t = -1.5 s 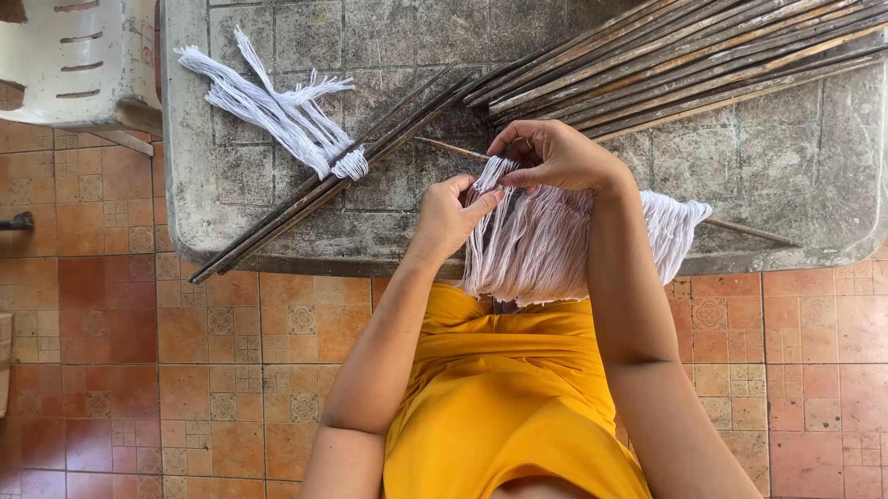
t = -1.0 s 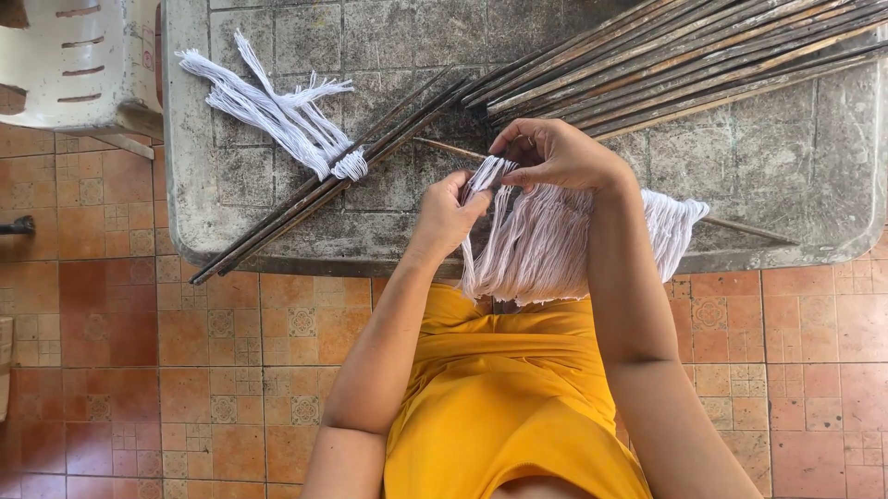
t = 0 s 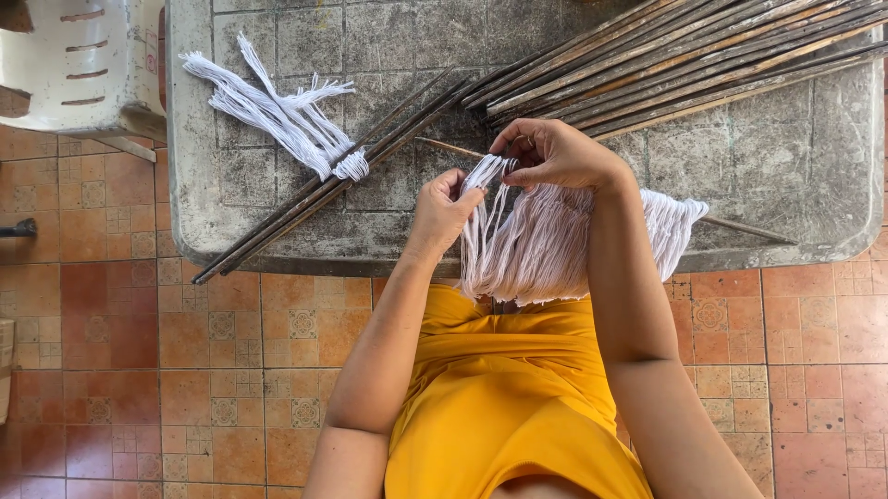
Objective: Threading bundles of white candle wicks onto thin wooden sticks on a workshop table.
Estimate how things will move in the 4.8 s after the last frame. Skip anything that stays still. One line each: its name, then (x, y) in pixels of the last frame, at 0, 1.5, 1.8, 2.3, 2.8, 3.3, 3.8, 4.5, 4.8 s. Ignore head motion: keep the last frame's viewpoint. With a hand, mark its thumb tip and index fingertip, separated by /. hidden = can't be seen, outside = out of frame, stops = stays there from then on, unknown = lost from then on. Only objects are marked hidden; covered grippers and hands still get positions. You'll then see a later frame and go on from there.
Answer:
wooden stick loaded with white wicks: (576, 236) (585, 239) (587, 243) (587, 250) (583, 252) (596, 248) (596, 238) stops
small bundle of white wicks: (473, 222) (475, 225) (476, 227) (475, 231) (474, 233) (485, 226) (479, 202) stops
left hand: (487, 198)/(483, 197) (487, 200)/(487, 200) (486, 198)/(483, 202) (446, 151)/(475, 152) (445, 151)/(473, 149) (489, 285)/(480, 314) (566, 205)/(547, 205) (643, 140)/(653, 120) (634, 118)/(640, 109)
right hand: (504, 184)/(494, 150) (515, 190)/(496, 147) (536, 195)/(522, 166) (547, 212)/(545, 194) (520, 216)/(510, 162) (515, 166)/(502, 152) (556, 167)/(565, 138) (489, 183)/(486, 180) (495, 186)/(491, 173)

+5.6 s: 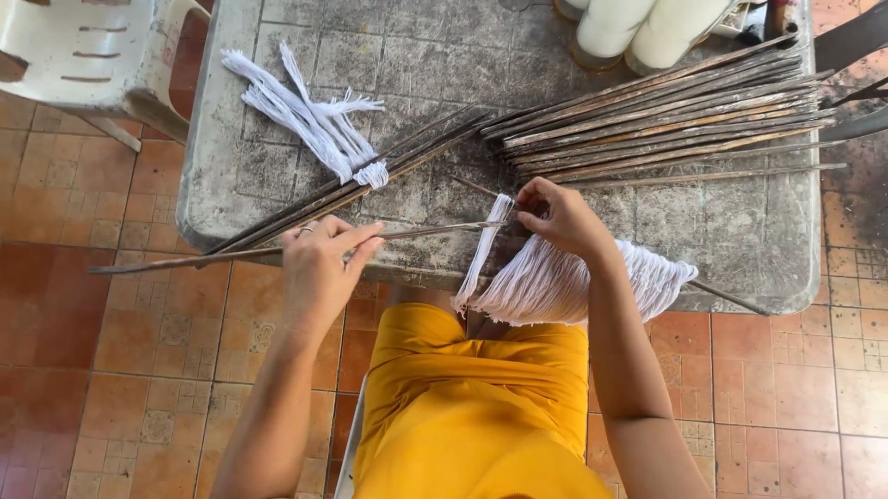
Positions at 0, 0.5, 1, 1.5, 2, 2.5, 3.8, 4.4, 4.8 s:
wooden stick loaded with white wicks: (583, 274) (581, 278) (584, 277) (577, 270) (552, 271) (556, 277) (581, 264) stops
thin wooden stick: (298, 248) (290, 246) (326, 260) (420, 263) (326, 186) (165, 97) (345, 172) stops
small bundle of white wicks: (483, 249) (484, 248) (495, 253) (484, 251) (367, 247) hidden (304, 117) stops
left hand: (378, 242)/(380, 233) (378, 231)/(381, 225) (402, 246)/(401, 241) (432, 272)/(439, 243) (327, 187)/(333, 202) (208, 12)/(201, 40) (530, 218)/(526, 210) (525, 231)/(517, 224) (519, 223)/(513, 225)
right hand: (521, 223)/(519, 205) (520, 219)/(516, 207) (526, 218)/(509, 201) (498, 214)/(478, 200) (498, 206)/(473, 194) (495, 208)/(475, 194) (532, 213)/(534, 196) (534, 213)/(528, 187) (529, 214)/(526, 186)

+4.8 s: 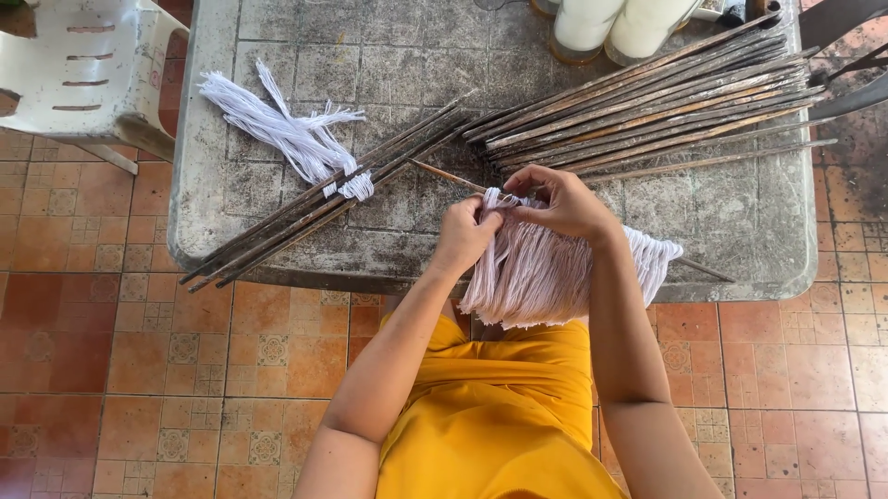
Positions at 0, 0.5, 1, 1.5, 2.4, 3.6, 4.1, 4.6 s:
small bundle of white wicks: (486, 249) (474, 266) (468, 265) (469, 257) (470, 254) (465, 268) (471, 251) (470, 246)
left hand: (505, 223)/(500, 225) (466, 356)/(458, 394) (491, 222)/(486, 220) (442, 184)/(454, 188) (491, 214)/(472, 182) (453, 337)/(443, 363) (474, 225)/(465, 200) (466, 224)/(460, 196)
right hand: (513, 215)/(507, 187) (507, 209)/(497, 194) (472, 206)/(470, 192) (463, 211)/(458, 199) (480, 207)/(474, 188) (481, 201)/(479, 195) (477, 209)/(477, 189) (479, 205)/(478, 183)

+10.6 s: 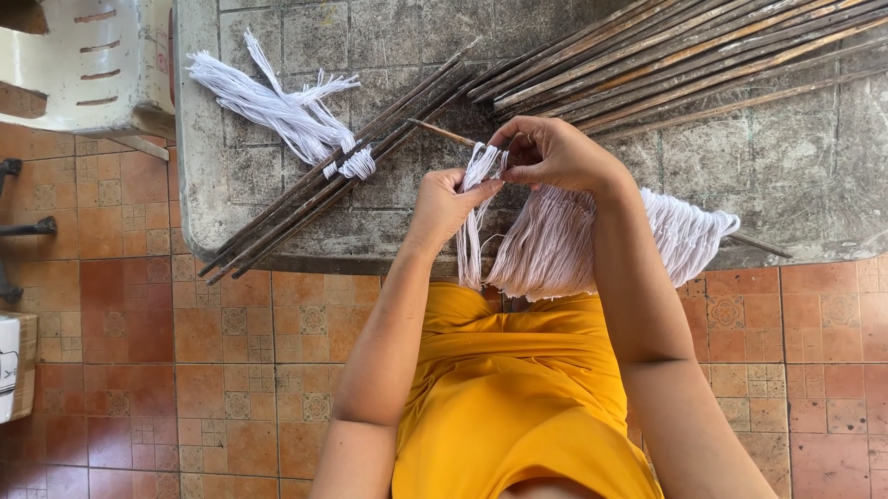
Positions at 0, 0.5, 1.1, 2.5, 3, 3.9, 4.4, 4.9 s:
small bundle of white wicks: (470, 219) (469, 219) (466, 221) (461, 227) (460, 226) (473, 226) (465, 243) (475, 230)
left hand: (505, 188)/(491, 191) (507, 191)/(488, 180) (491, 185)/(481, 188) (463, 188)/(478, 150) (445, 159)/(466, 143) (477, 188)/(462, 158) (444, 329)/(436, 347) (483, 207)/(479, 197)
right hand: (505, 178)/(494, 147) (511, 181)/(498, 149) (513, 185)/(500, 157) (532, 200)/(515, 173) (493, 183)/(485, 169) (474, 151)/(469, 145) (471, 174)/(475, 166) (478, 186)/(478, 162)

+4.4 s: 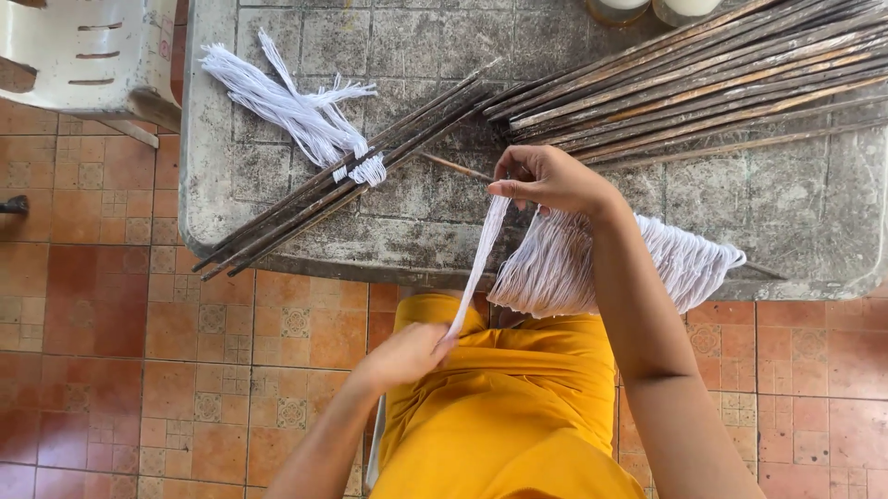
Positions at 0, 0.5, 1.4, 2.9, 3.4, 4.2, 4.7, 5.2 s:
small bundle of white wicks: (480, 256) (489, 244) (492, 238) stops
left hand: (451, 340)/(441, 359) (498, 222)/(495, 212) (499, 216)/(495, 209) (497, 210)/(495, 210) (499, 212)/(496, 205) (503, 217)/(498, 214) (510, 215)/(500, 203) (504, 213)/(496, 217)
right hand: (493, 189)/(496, 182) (497, 202)/(498, 178) (504, 199)/(503, 171) (510, 201)/(505, 172) (511, 199)/(504, 169) (509, 201)/(506, 167) stops

